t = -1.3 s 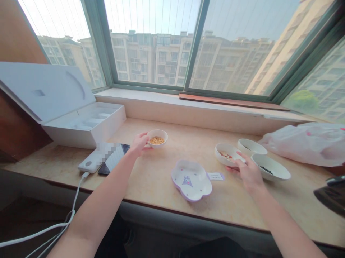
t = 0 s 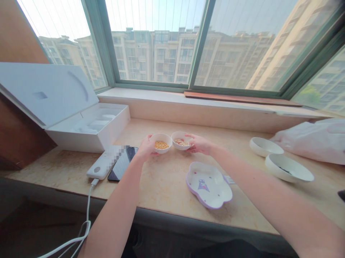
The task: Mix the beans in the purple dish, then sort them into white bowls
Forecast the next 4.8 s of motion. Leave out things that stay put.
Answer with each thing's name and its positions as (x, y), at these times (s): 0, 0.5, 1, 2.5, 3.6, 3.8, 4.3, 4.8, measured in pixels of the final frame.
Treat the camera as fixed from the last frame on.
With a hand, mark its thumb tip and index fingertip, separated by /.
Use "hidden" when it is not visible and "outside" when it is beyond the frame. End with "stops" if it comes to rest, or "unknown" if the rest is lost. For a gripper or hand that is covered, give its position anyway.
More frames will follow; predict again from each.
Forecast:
white bowl for black beans: (288, 169) (288, 169) hidden (206, 146) stops
white bowl for mung beans: (266, 148) (266, 148) (266, 148) (266, 148) (259, 145) (258, 145) (238, 155) (240, 157)
left hand: (158, 142)/(155, 136) (175, 145)/(176, 144) (196, 171)/(199, 166) (184, 164)/(191, 161) (182, 161)/(186, 160) (175, 146)/(177, 146) (157, 140)/(152, 134) (157, 143)/(156, 137)
right hand: (186, 146)/(183, 136) (247, 147)/(251, 144) unknown

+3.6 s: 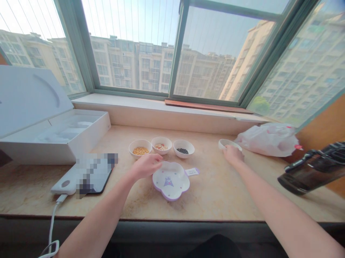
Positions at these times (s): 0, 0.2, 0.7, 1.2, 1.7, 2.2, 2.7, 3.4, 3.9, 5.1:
white bowl for soybeans: (140, 149) (140, 149) (140, 149) (141, 150) (144, 143) (164, 158) (171, 164) (171, 162) (140, 137) (136, 148)
white bowl for peanuts: (161, 145) (161, 145) (161, 145) (161, 145) (161, 145) (161, 145) (161, 145) (161, 145) (161, 145) (162, 137)
white bowl for mung beans: (224, 146) (223, 145) (207, 156) stops
left hand: (160, 165)/(164, 163) (153, 151)/(156, 151) (137, 146)/(132, 141) (137, 149)/(136, 144) (138, 148)/(136, 138) (156, 156)/(155, 144) (157, 159)/(165, 148) (159, 167)/(172, 160) (129, 140)/(131, 128) (130, 147)/(131, 142)

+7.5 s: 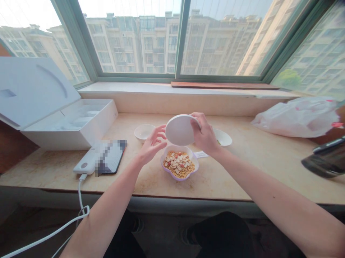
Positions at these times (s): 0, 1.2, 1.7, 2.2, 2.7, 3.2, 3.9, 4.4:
white bowl for peanuts: (182, 130) (167, 129) stops
white bowl for black beans: (191, 133) (191, 133) (191, 133) (192, 132) (192, 127) (182, 140) (182, 143) (193, 131)
left hand: (167, 143)/(167, 128) (154, 137)/(155, 142) (155, 137)/(156, 139) (163, 142)/(165, 143) (166, 144)/(167, 145) (174, 146)/(174, 135) (170, 147)/(174, 135) (171, 144)/(172, 134)
right hand: (191, 122)/(187, 119) (171, 127)/(168, 126) (171, 124)/(170, 122) (195, 131)/(196, 130) (197, 122)/(196, 126) (188, 127)/(188, 131) (193, 145)/(184, 133) (199, 125)/(195, 120)

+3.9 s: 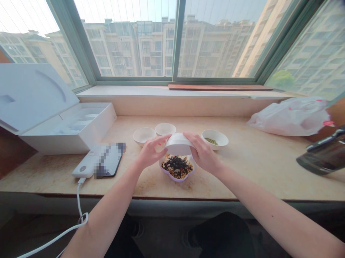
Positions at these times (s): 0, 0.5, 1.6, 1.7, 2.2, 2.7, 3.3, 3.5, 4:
white bowl for black beans: (178, 144) (189, 133) (186, 131) (187, 131) (190, 130) stops
white bowl for mung beans: (215, 140) (215, 140) (215, 140) (215, 140) (214, 139) (219, 139) (196, 141) (180, 148) (180, 145)
left hand: (168, 149)/(171, 136) (169, 146)/(170, 136) (166, 149)/(170, 148) (166, 149)/(170, 149) (164, 148)/(169, 148) (166, 147)/(168, 149) (170, 145)/(171, 140) (168, 146)/(169, 135) (169, 149)/(172, 138)
right hand: (190, 146)/(181, 134) (196, 126)/(192, 122) (188, 130)/(187, 128) (189, 129)/(188, 127) (209, 133)/(211, 133) (214, 137)/(215, 139) (197, 131)/(193, 131) (183, 138)/(179, 135) (188, 146)/(180, 138)

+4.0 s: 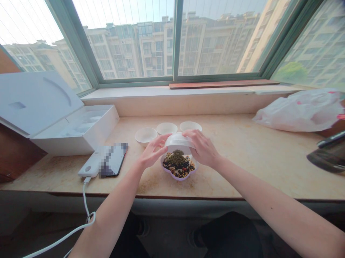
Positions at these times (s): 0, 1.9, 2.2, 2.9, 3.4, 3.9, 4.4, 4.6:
white bowl for mung beans: (179, 143) hidden hidden (211, 135) stops
left hand: (169, 148)/(173, 137) (168, 122)/(171, 122) (193, 118)/(198, 118) (170, 143)/(173, 144) (173, 146)/(175, 148) (173, 146)/(177, 149) (164, 139)/(168, 136) (162, 139)/(166, 139)

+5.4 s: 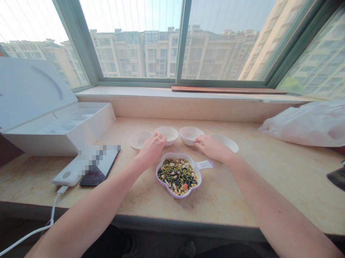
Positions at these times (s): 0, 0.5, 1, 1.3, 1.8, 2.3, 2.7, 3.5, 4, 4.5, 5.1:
left hand: (159, 144)/(163, 147) (159, 145)/(163, 147) (160, 144)/(164, 145) (163, 140)/(169, 139) (170, 149)/(176, 151) (170, 149)/(175, 152) (169, 148)/(176, 151) (174, 146)/(176, 151) (176, 149)/(178, 151) (147, 137)/(146, 143) (143, 143)/(143, 149)
right hand: (195, 143)/(194, 148) (190, 143)/(191, 148) (191, 143)/(191, 145) (182, 153)/(180, 152) (172, 180)/(165, 173) (173, 174)/(168, 173) (177, 178)/(169, 182) (173, 161)/(169, 162) (175, 152)/(176, 153) (187, 178)/(179, 168) (184, 172)/(180, 176)

